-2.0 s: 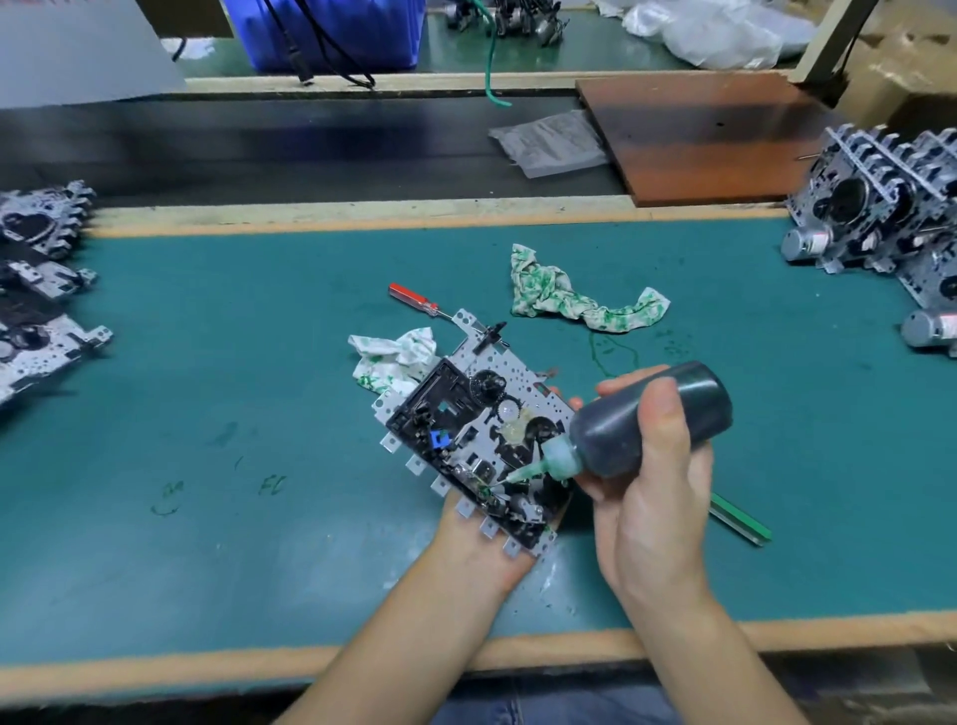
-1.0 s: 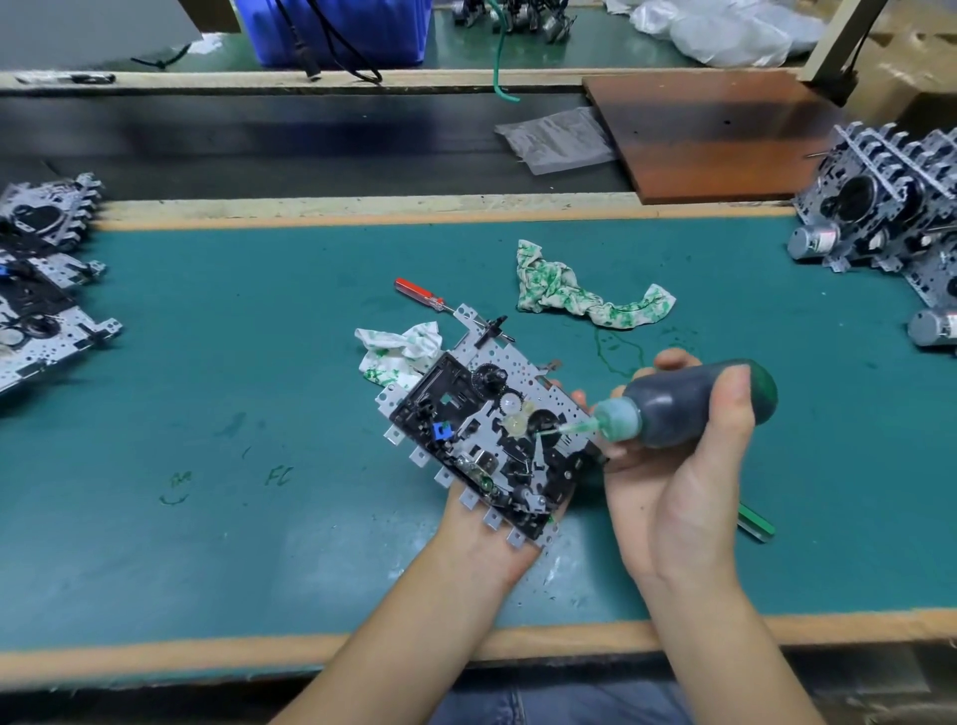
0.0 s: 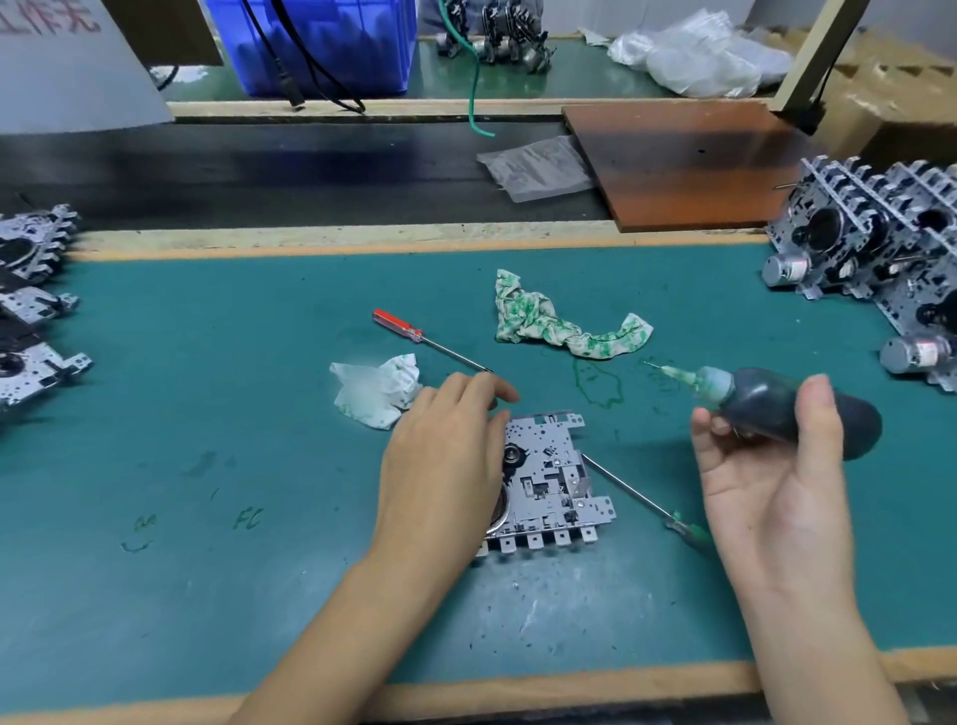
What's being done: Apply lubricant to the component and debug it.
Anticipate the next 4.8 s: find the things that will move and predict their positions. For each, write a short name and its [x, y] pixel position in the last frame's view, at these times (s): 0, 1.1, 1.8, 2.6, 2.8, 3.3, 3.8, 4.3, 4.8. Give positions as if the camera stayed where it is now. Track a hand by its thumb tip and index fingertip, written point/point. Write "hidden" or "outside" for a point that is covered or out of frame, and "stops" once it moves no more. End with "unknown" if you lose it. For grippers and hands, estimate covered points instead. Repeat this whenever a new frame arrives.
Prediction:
metal cassette mechanism: [526, 486] [517, 487] [517, 487] [519, 484] [516, 458] [453, 425] [462, 433] [443, 422] [400, 414]
dark lubricant squeeze bottle: [783, 410] [677, 388] [693, 398] [802, 412] [831, 416] [641, 450] [635, 455] [650, 449] [615, 432]
crumpled white wiping cloth: [374, 390] [500, 373] [513, 375] [354, 408] stops
left hand: [503, 401]/[512, 386] [487, 342]/[507, 352] [524, 362]/[528, 348] [530, 442]/[500, 389] [475, 398]/[490, 397] [439, 422]/[470, 411] [441, 420]/[473, 411] [432, 425]/[464, 415] [418, 438]/[455, 418]
right hand: [813, 383]/[766, 383] [654, 372]/[648, 347] [699, 378]/[658, 369] [832, 380]/[757, 360] [918, 405]/[795, 366] [634, 427]/[596, 427] [624, 434]/[588, 426] [640, 412]/[599, 419] [646, 388]/[589, 406]

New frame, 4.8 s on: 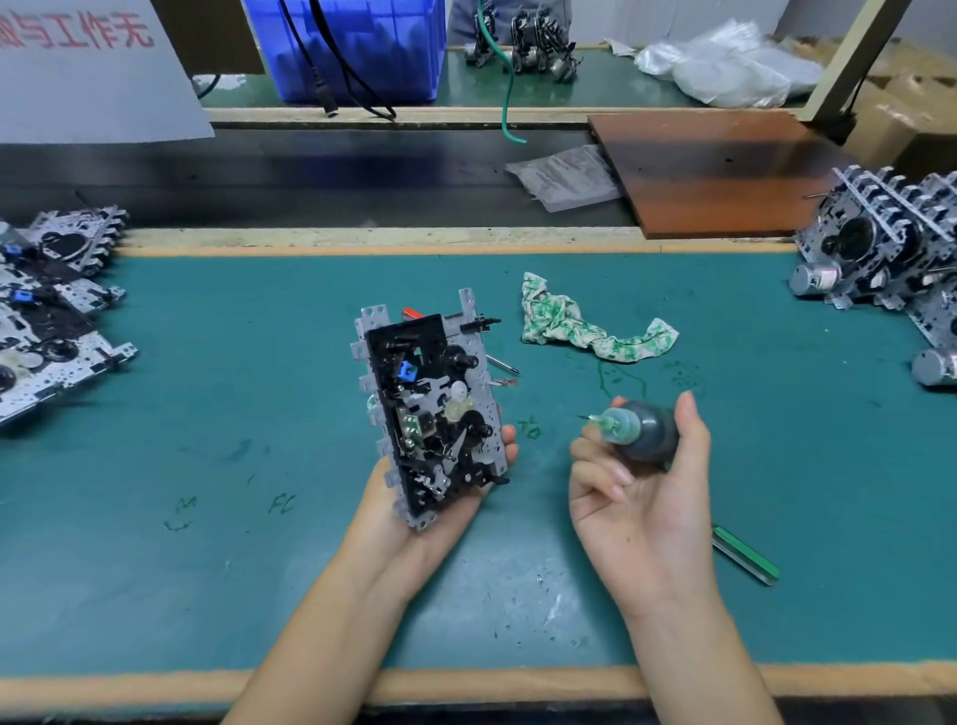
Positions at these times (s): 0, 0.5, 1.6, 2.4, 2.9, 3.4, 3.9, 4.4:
metal cassette mechanism: [432, 408] [451, 414] [463, 419] [472, 421] [449, 416] [457, 421] [460, 423] [463, 427]
dark lubricant squeeze bottle: [643, 432] [686, 443] [547, 458] [558, 462] [618, 466] [666, 355] [667, 362] [666, 324]
left hand: [449, 431]/[487, 412] [467, 431]/[508, 412] [515, 458]/[540, 437] [502, 442]/[520, 438] [479, 442]/[505, 417] [474, 450]/[514, 425] [471, 442]/[505, 420] [472, 442]/[505, 417]
right hand: [675, 389]/[617, 405] [724, 401]/[661, 404] [461, 472]/[483, 465] [469, 478]/[498, 470] [528, 468]/[555, 440] [637, 381]/[648, 369] [649, 391]/[659, 376] [648, 348]/[649, 327]

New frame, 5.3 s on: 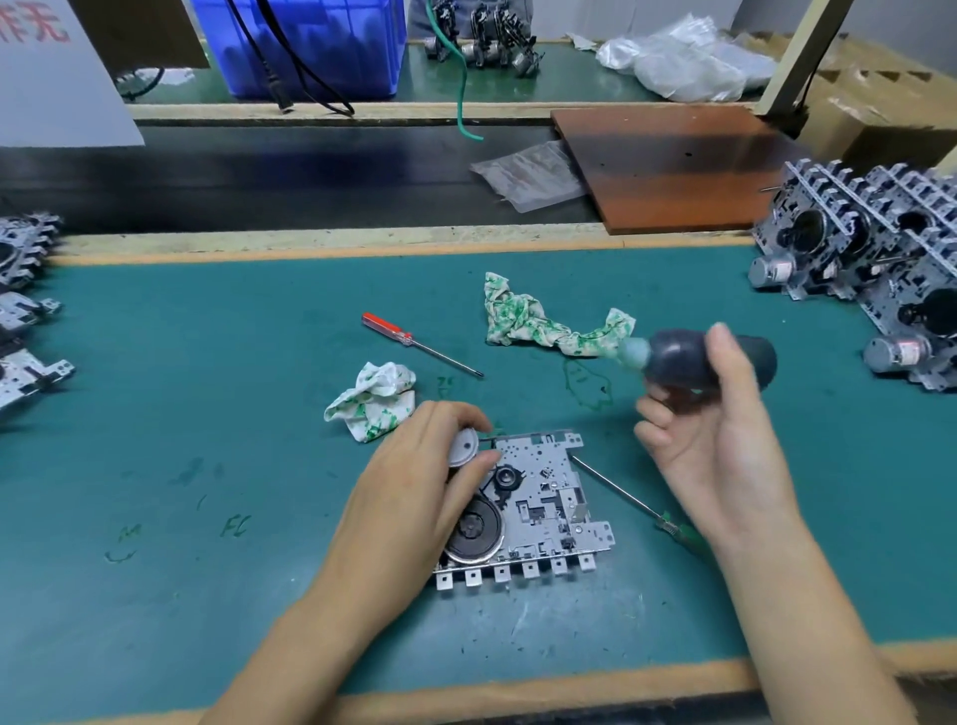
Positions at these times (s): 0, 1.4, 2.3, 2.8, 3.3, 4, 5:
metal cassette mechanism: [517, 507] [500, 527] [470, 531] [463, 526] [465, 526] [478, 527] [515, 538]
dark lubricant squeeze bottle: [703, 360] [609, 379] stops
green-handled screwdriver: [658, 519] hidden [591, 472] [691, 639] [653, 637] hidden [729, 489]
left hand: [501, 451]/[497, 437] [489, 485]/[487, 437] [416, 449]/[523, 465] [401, 448]/[514, 473] [400, 450]/[463, 471] [420, 449]/[509, 475] [461, 393]/[508, 487]
right hand: [712, 332]/[659, 353] [519, 629]/[500, 412] [580, 477]/[600, 484] [535, 521]/[559, 612] [510, 530]/[559, 629] [517, 529]/[615, 595] [559, 586]/[617, 539]

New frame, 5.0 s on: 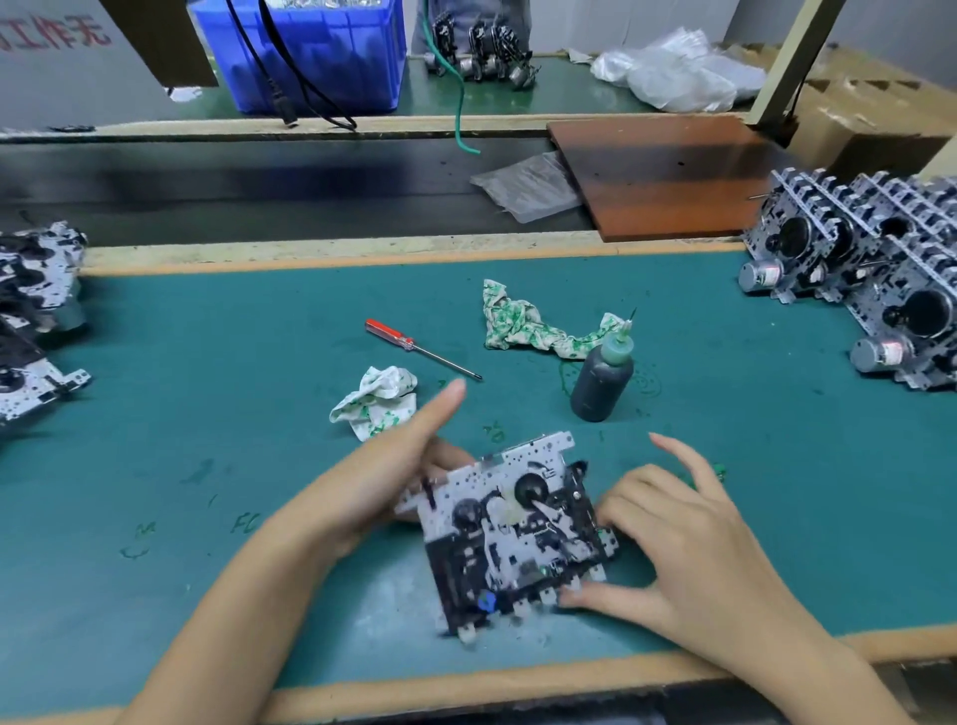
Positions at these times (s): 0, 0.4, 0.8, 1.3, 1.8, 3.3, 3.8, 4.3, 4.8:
metal cassette mechanism: [511, 531] [515, 496] [516, 493] [514, 498] [506, 503] [509, 507] [509, 505] [514, 509] [496, 525]
left hand: [459, 393]/[504, 483] [505, 622]/[402, 568] [518, 569]/[409, 575] [520, 614]/[414, 586] [480, 588]/[393, 591] [479, 548]/[390, 586] [511, 571]/[397, 582] [509, 593]/[397, 589] [427, 507]/[394, 598]
right hand: [555, 577]/[611, 533] [549, 549]/[615, 540] [560, 530]/[616, 520] [552, 545]/[618, 531] [542, 548]/[608, 535] [543, 587]/[614, 555] [541, 564]/[610, 555] [547, 560]/[613, 550] [577, 503]/[577, 600]

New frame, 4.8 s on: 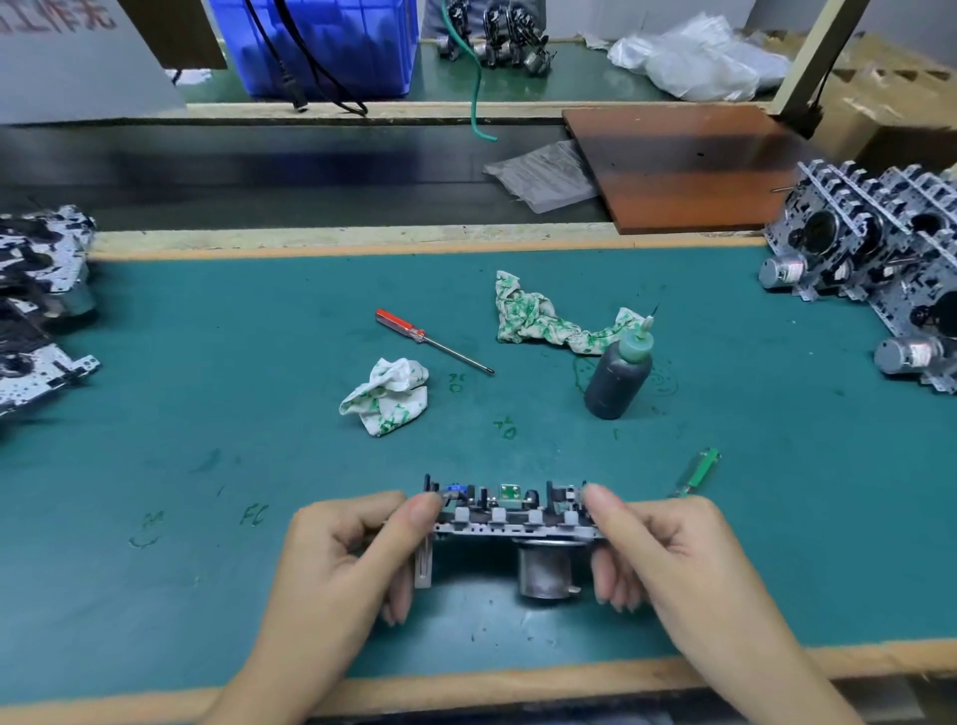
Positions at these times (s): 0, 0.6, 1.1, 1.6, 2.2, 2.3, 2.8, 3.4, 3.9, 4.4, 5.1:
metal cassette mechanism: [511, 525] [525, 513] [529, 512] [527, 511] [527, 513] [526, 514] [530, 512] [530, 511] [512, 510] [730, 482] outside
left hand: [442, 506]/[405, 596] [541, 486]/[532, 460] [546, 478]/[555, 476] [543, 473]/[551, 479] [543, 476]/[551, 480] [546, 476]/[551, 481] [543, 475]/[551, 480] [543, 475]/[552, 478] [492, 488]/[495, 471] [725, 437]/[699, 429] outside
right hand: [597, 505]/[592, 603] [532, 552]/[528, 465] [524, 541]/[525, 480] [558, 532]/[582, 455] [560, 540]/[582, 430] [552, 553]/[568, 440] [586, 527]/[586, 485] [601, 514]/[572, 490] [514, 507]/[563, 486] [750, 472]/[812, 492] outside

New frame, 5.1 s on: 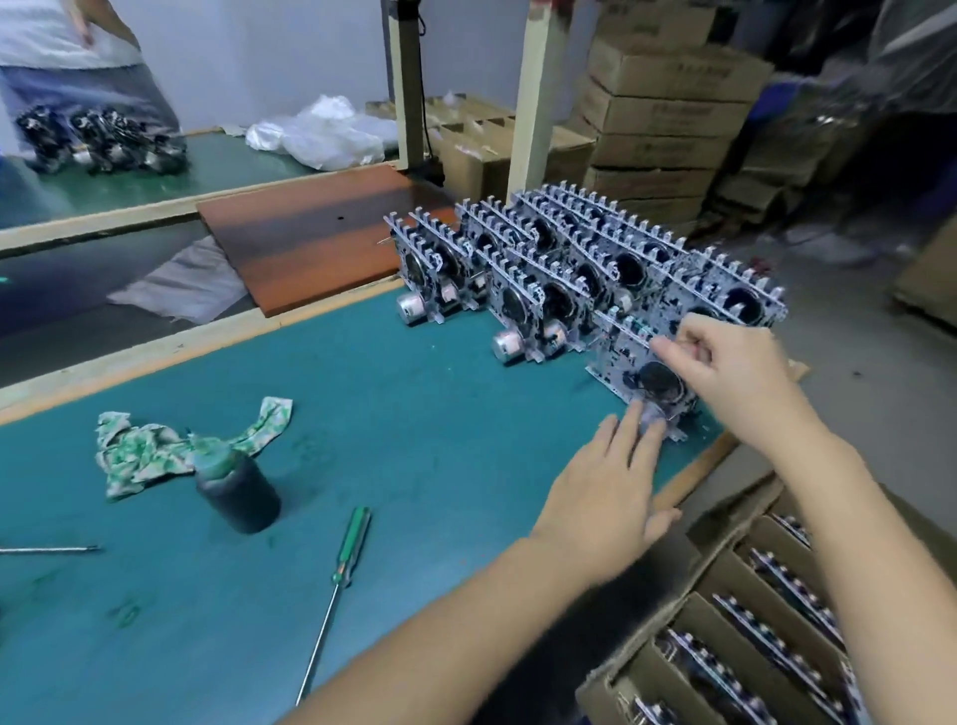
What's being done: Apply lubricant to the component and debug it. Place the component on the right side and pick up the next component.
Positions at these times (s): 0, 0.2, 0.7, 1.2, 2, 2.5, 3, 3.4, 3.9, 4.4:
metal cassette mechanism: [643, 368] [653, 346] [639, 343] hidden hidden hidden hidden hidden hidden hidden
left hand: [676, 501]/[658, 408] [690, 467]/[662, 375] [648, 406]/[625, 344] outside unknown
right hand: [653, 340]/[695, 368] [666, 309]/[701, 342] [614, 306]/[635, 315] outside outside outside [194, 579]/[129, 565] [264, 618]/[194, 644] [264, 619]/[198, 653] [262, 620]/[195, 660]

